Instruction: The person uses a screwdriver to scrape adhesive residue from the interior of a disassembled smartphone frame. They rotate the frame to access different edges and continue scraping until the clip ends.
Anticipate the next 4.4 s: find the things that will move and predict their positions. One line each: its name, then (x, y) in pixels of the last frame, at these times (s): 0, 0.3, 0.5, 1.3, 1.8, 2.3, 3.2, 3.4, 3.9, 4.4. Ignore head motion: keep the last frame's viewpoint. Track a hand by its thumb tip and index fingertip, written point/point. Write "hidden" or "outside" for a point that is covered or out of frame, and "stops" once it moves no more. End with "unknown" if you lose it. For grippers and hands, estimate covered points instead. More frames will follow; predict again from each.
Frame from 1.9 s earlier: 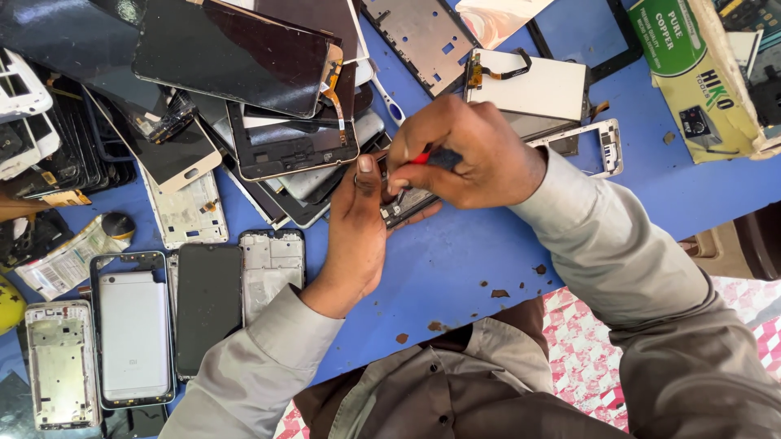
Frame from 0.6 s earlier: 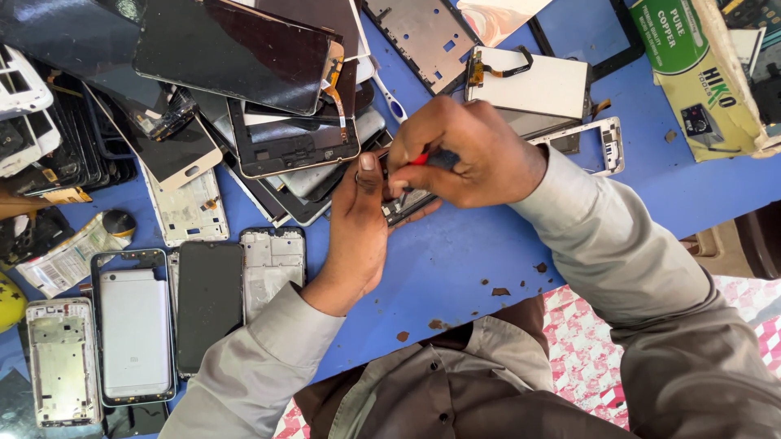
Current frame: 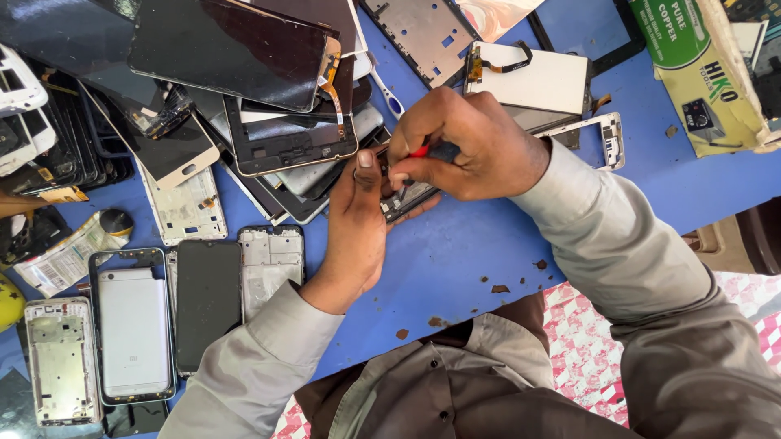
gray smartphone frame: (421, 177) (419, 175) (420, 180) (410, 154) (362, 114) (343, 111) (353, 117) stops
red and black screwdriver: (422, 150) (420, 146) (422, 155) (555, 43) (491, 90) (463, 123) (465, 109) (465, 116) (472, 138) (480, 116)
left hand: (362, 152)/(404, 150) (362, 154)/(404, 154) (363, 154)/(405, 154) (316, 216)/(371, 150) (258, 197)/(314, 114) (267, 184)/(297, 122) (274, 180)/(305, 121) (272, 182)/(309, 127) (283, 173)/(318, 120) (281, 174)/(325, 122)
right hand: (394, 173)/(412, 135) (391, 172)/(412, 136) (402, 181)/(420, 150) outside (457, 123)/(546, 48) (419, 131)/(419, 131) (422, 144)/(426, 130) (392, 191)/(416, 137) (378, 160)/(417, 149) (393, 135)/(427, 126)

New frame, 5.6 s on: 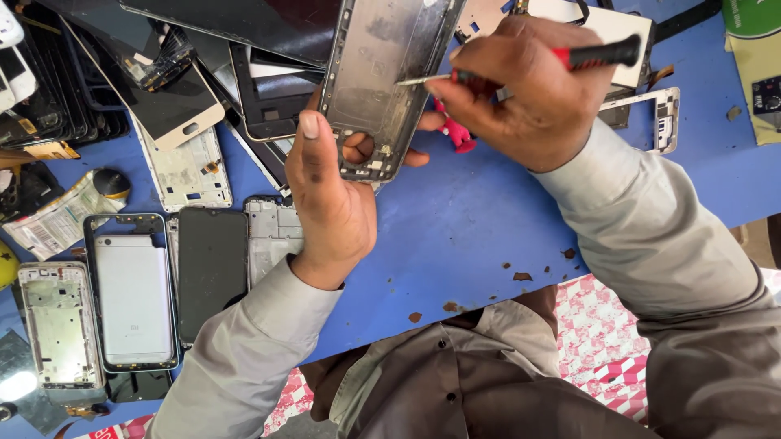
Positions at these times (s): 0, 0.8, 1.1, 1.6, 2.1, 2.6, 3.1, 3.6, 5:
gray smartphone frame: (390, 71) (402, 69) (403, 68) (407, 70) (408, 80) (440, 77) (457, 92) (431, 87) (426, 79)
red and black screwdriver: (537, 63) (508, 89) (502, 87) (516, 68) (561, 30) (567, 43) (551, 37) (570, 0) outside
left hand: (303, 117)/(375, 83) (270, 132)/(370, 85) (274, 130)/(385, 97) (304, 121)/(386, 98) (307, 121)/(391, 98) (365, 165)/(409, 96) (424, 188)/(442, 103) (351, 124)/(408, 85) (394, 139)/(381, 86)
right hand: (429, 83)/(464, 61) (418, 115)/(450, 94) (415, 112)/(444, 89) (418, 107)/(454, 76) (453, 53)/(493, 32) (460, 70)/(547, 22) (469, 43)/(518, 18) (500, 14)/outside outside

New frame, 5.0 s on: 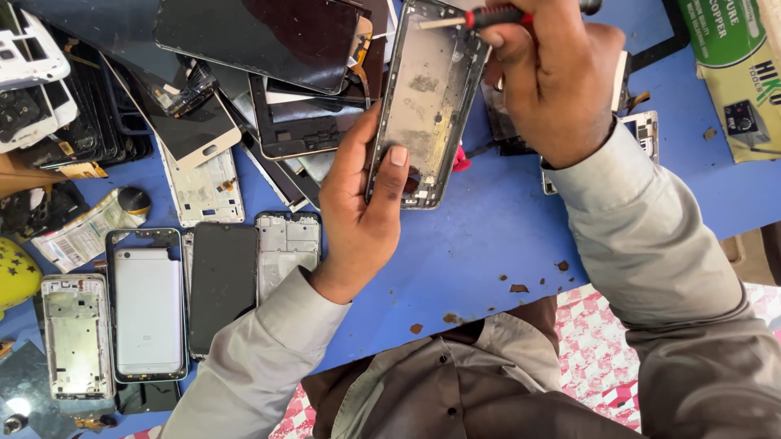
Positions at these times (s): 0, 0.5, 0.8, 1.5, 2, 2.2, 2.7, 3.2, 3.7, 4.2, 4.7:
gray smartphone frame: (428, 102) (425, 104) (425, 110) (429, 113) (431, 119) (433, 116) (434, 112) (428, 94) (431, 88) (419, 95) (404, 85)
red and black screwdriver: (519, 13) (522, 12) (524, 9) hidden hidden hidden (510, 13) (551, 23) (539, 45) (512, 49) (474, 115)
left hand: (400, 156)/(387, 109) (392, 154)/(385, 111) (392, 155)/(389, 114) (391, 156)/(398, 114) (391, 156)/(401, 116) (394, 154)/(401, 116) (393, 157)/(396, 113) (381, 155)/(382, 109) (413, 173)/(391, 116) (377, 149)/(367, 106) (382, 147)/(363, 98)
right hand: (490, 29)/(508, 16) (499, 38)/(515, 21) (494, 37)/(531, 5) outside/(541, 40) outside/(528, 54) outside/(520, 53) (542, 14)/(530, 39) (516, 26)/(509, 36) (501, 39)/(521, 41) (478, 42)/(510, 35) (439, 130)/(405, 114)

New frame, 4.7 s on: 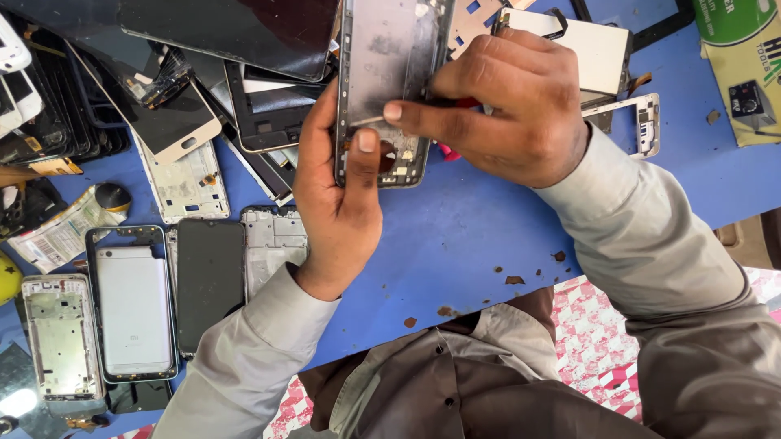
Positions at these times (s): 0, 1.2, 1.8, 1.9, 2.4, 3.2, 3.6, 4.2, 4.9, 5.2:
gray smartphone frame: (390, 73) (400, 81) (412, 86) (413, 87) (415, 94) (408, 89) stops
red and black screwdriver: (464, 105) (457, 110) (458, 115) (457, 115) (459, 118) (464, 105) (464, 83) (471, 110) (476, 84) (478, 84)
left hand: (369, 140)/(348, 88) (372, 136)/(360, 93) (377, 130)/(371, 104) (377, 130)/(374, 105) (379, 130)/(378, 109) (368, 120)/(372, 105) (370, 123)/(369, 98) (369, 127)/(370, 101) (371, 126)/(366, 91) (373, 127)/(367, 93)
right hand: (428, 120)/(390, 105) (426, 134)/(391, 118) (417, 130)/(396, 116) (417, 130)/(396, 117) (414, 131)/(396, 115) (416, 102)/(400, 91) (428, 88)/(412, 68) (425, 118)/(408, 96) (439, 99)/(418, 71) (437, 98)/(419, 69)

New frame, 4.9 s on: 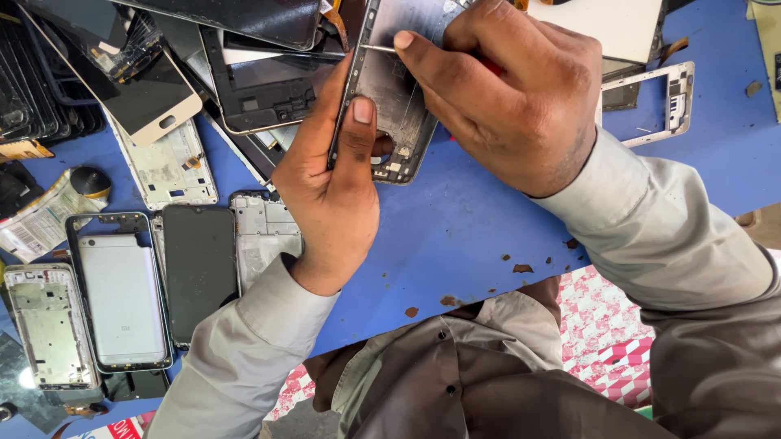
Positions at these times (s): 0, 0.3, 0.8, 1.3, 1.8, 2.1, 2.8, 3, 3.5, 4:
red and black screwdriver: (483, 61) (486, 60) (482, 63) (476, 76) (467, 101) (477, 58) (481, 58) (475, 94) (483, 57) (482, 59)
right hand: (441, 77)/(416, 46) (438, 77)/(416, 43) (433, 66)/(407, 41) (417, 69)/(414, 69) (410, 104)/(398, 94) (439, 67)/(417, 48) (435, 60)/(416, 52) (420, 89)/(408, 83) (431, 61)/(420, 51) (436, 66)/(417, 49)

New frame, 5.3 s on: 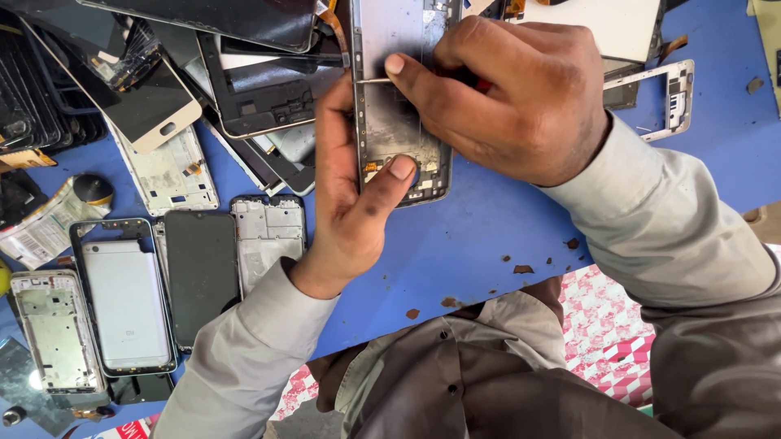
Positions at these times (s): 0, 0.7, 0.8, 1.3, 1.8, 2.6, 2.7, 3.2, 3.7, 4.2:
red and black screwdriver: (480, 84) (475, 83) (476, 80) (475, 84) (476, 73) (477, 83) (477, 85) (473, 91) (472, 93) (466, 99)
left hand: (402, 165)/(368, 79) (375, 124)/(379, 82) (374, 123)/(375, 80) (376, 122)/(376, 79) (379, 120)/(376, 77) (381, 123)/(379, 87) (382, 125)/(382, 92) (383, 122)/(382, 84) (381, 119)/(389, 100) (381, 118)/(385, 81)
right hand: (423, 84)/(405, 71) (414, 86)/(405, 82) (418, 77)/(408, 76) (422, 94)/(404, 85) (421, 82)/(406, 74) (428, 97)/(406, 84) (430, 99)/(404, 85) (427, 114)/(403, 95) (419, 110)/(396, 95) (411, 117)/(391, 99)

